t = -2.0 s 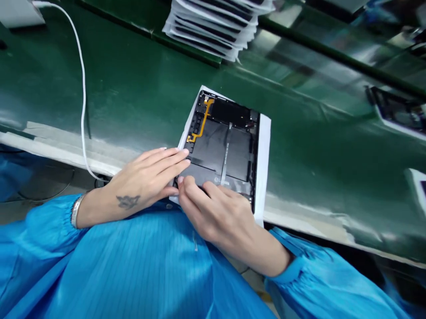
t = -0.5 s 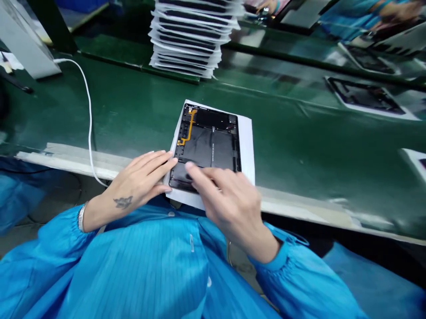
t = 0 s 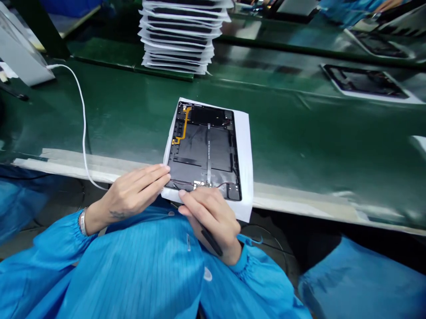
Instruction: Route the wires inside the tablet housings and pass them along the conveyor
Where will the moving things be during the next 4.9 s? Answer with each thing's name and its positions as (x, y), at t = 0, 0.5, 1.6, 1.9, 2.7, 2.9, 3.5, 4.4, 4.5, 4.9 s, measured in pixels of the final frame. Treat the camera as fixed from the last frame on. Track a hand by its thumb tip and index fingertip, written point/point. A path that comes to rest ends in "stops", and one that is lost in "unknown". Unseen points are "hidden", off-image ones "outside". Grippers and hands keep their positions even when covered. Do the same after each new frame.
black tweezers: (208, 236) (221, 236) (213, 186) (209, 193) (227, 219) (229, 218) (205, 190) (273, 241) (301, 229) (217, 197)
left hand: (158, 187)/(171, 178) (162, 187)/(172, 179) (164, 190)/(169, 181) (167, 188)/(171, 180) (177, 189)/(181, 182) (170, 187)/(178, 181) (158, 178)/(171, 178) (145, 183)/(169, 174) (145, 183)/(169, 174) (152, 190)/(167, 184)
right hand: (183, 207)/(178, 195) (202, 201)/(193, 192) (188, 178)/(181, 182) (182, 184)/(176, 185) (201, 199)/(193, 197) (202, 199)/(193, 196) (184, 182)/(178, 185) (244, 225)/(230, 203) (260, 213)/(260, 181) (200, 190)/(190, 160)

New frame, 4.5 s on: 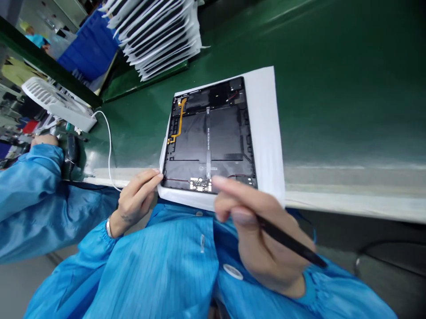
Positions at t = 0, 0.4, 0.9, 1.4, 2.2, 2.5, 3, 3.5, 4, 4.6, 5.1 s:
black tablet housing on white sheet: (208, 137) (205, 138) (188, 142) (184, 142) (186, 139) (190, 141) (201, 144) (191, 132) outside outside outside
black tweezers: (280, 236) (176, 194) hidden hidden hidden hidden hidden (162, 177) (194, 179) (197, 180) (325, 238)
left hand: (150, 186)/(164, 176) (156, 192)/(167, 185) (157, 195)/(165, 189) (154, 196)/(163, 189) (158, 198)/(165, 190) (164, 192)/(165, 191) (155, 190)/(162, 190) (155, 121)/(171, 137) outside outside (194, 118)/(205, 103)
right hand: (229, 212)/(210, 170) (171, 188)/(149, 162) (184, 180)/(167, 175) (182, 181)/(170, 178) (167, 185)/(177, 189) (177, 182)/(167, 171) (186, 194)/(193, 196) (179, 174)/(169, 180) (195, 168)/(193, 179) (196, 168)/(198, 180) (289, 201)/(282, 168)

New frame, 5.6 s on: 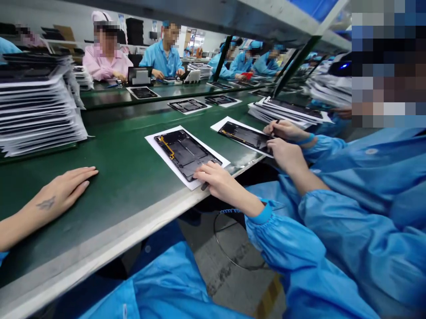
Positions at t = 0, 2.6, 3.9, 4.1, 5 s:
black tablet housing on white sheet: (186, 153) (70, 210) (61, 211) (62, 212) (48, 215)
black tweezers: (205, 186) (109, 253) (108, 229) (107, 229) (63, 283)
left hand: (89, 184)/(97, 172) (54, 216)/(66, 205) (59, 232)/(61, 242) (64, 233)/(62, 242) (28, 269)/(34, 264)
right hand: (212, 180)/(194, 180) (65, 272)/(60, 260) (96, 230)/(76, 230) (95, 230)/(77, 228) (64, 253)/(55, 268)

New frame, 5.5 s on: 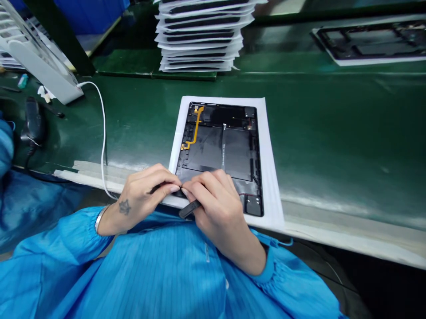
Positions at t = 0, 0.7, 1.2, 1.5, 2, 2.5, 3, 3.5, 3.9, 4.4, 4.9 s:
black tablet housing on white sheet: (220, 156) (220, 156) (217, 154) (215, 151) (209, 153) (207, 152) (206, 151) (210, 153) (213, 156) (216, 155) (212, 153)
black tweezers: (190, 209) (186, 221) (194, 212) hidden hidden hidden hidden hidden (283, 251) (217, 245) (224, 198)
left hand: (177, 184)/(181, 187) (166, 189)/(174, 187) (165, 202)/(175, 190) (175, 194)/(182, 170) (177, 196)/(184, 165) (177, 196)/(184, 167) (176, 194)/(185, 167) (177, 193)/(185, 167) (172, 194)/(181, 174) (168, 196)/(180, 189) (182, 205)/(191, 189)
right hand: (191, 188)/(182, 191) (186, 198)/(176, 188) (175, 226)/(184, 173) (211, 191)/(188, 178) (196, 191)/(181, 183) (192, 191)/(180, 184) (185, 190)/(183, 188) (193, 188)/(180, 184) (257, 243)/(206, 201) (203, 212)/(192, 200) (197, 189)/(187, 194)

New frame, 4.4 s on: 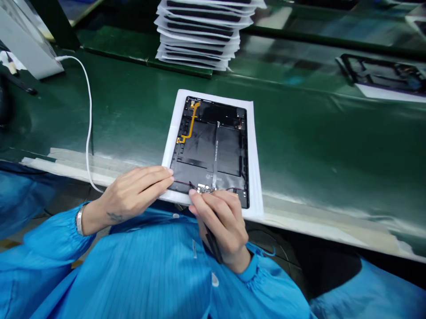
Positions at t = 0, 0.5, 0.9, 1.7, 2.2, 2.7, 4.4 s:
black tablet housing on white sheet: (212, 149) (212, 147) (212, 146) (211, 147) (211, 147) (211, 149) (192, 125)
black tweezers: (210, 235) (220, 191) (211, 196) (251, 218) (235, 238) (204, 223) (174, 198)
left hand: (161, 189)/(175, 182) (175, 198)/(185, 182) (176, 199)/(180, 184) (177, 189)/(183, 184) (182, 193)/(190, 185) (161, 198)/(161, 195) (190, 114)/(172, 125)
right hand: (195, 205)/(187, 193) (194, 182)/(184, 187) (183, 184)/(176, 190) (213, 195)/(204, 194) (205, 205)/(196, 201) (205, 197)/(188, 196) (193, 184)/(179, 186)

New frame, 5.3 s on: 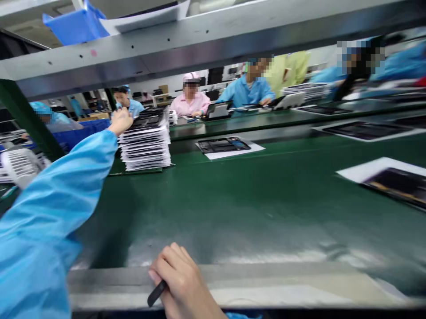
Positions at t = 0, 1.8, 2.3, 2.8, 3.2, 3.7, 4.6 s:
black tablet housing on white sheet: (224, 145) (207, 149) (202, 146) (162, 228) (152, 232) (151, 228) (155, 228)
black tweezers: (158, 292) hidden hidden (206, 299) (179, 315) (168, 316) (148, 318)
left hand: (142, 117)/(137, 109) (132, 248)/(161, 235) (140, 244)/(160, 231) (137, 268)/(152, 254) (121, 300)/(135, 269) (135, 261)/(135, 265) (126, 272)/(129, 278)
right hand: (157, 269)/(157, 279) (190, 158)/(193, 154) (183, 152)/(186, 147) (195, 273)/(198, 286) (176, 288)/(181, 302) unknown

